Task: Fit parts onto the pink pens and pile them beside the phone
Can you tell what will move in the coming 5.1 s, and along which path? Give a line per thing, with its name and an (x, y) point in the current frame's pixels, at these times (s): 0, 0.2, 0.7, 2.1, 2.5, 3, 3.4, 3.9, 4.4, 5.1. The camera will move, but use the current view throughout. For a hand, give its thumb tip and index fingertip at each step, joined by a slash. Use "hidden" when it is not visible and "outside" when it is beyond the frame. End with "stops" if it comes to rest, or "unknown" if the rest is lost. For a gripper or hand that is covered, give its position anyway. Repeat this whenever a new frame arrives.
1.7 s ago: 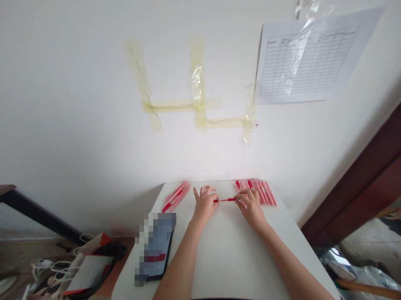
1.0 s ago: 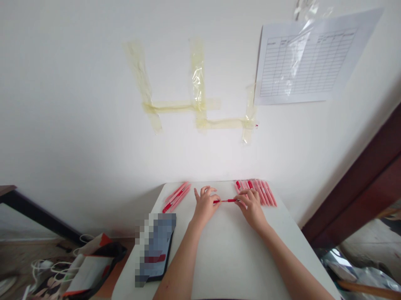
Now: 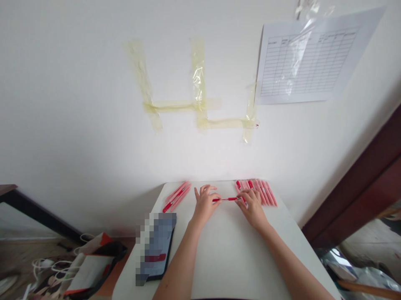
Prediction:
right hand: (237, 200)/(237, 197) (238, 199)/(238, 201) (238, 200)/(238, 200) (237, 200)/(238, 202) (236, 201)/(236, 199) (238, 199)/(236, 198) (238, 199)/(237, 199) (239, 199)/(237, 198) (239, 199)/(238, 201) (233, 204)/(229, 199)

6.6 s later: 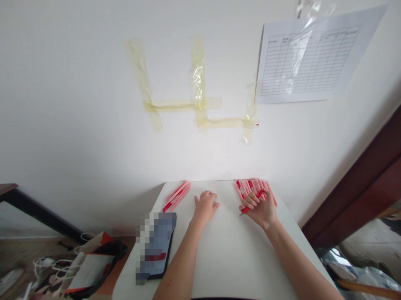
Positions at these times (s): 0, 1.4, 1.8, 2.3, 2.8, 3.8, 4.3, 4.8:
pink pen with red grip: (253, 203) (253, 188) (259, 187) (258, 191) stops
red pen cap: (261, 193) (255, 178) (255, 180) stops
pink pen: (180, 197) (180, 197) (180, 197) (180, 197) (180, 198) (188, 198) (218, 198) (228, 200)
left hand: (217, 204)/(217, 197) (217, 204)/(217, 198) (217, 204)/(217, 198) (217, 204)/(217, 197) (195, 195)/(193, 189) (191, 196)/(194, 192) (220, 199)/(224, 196) (225, 203)/(227, 200)
right hand: (261, 190)/(261, 203) (253, 192)/(254, 185) (261, 192)/(259, 188) (258, 192)/(257, 191) (257, 192)/(255, 190) (255, 192)/(253, 189) (238, 199)/(235, 191) (235, 200)/(235, 199)

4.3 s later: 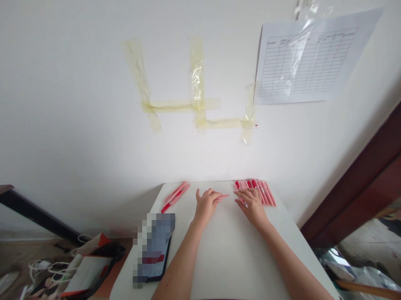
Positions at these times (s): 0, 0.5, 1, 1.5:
pink pen: (217, 199) (227, 201) stops
right hand: (237, 200)/(235, 192) (235, 201)/(234, 200) (238, 199)/(237, 203) (238, 200)/(236, 198)

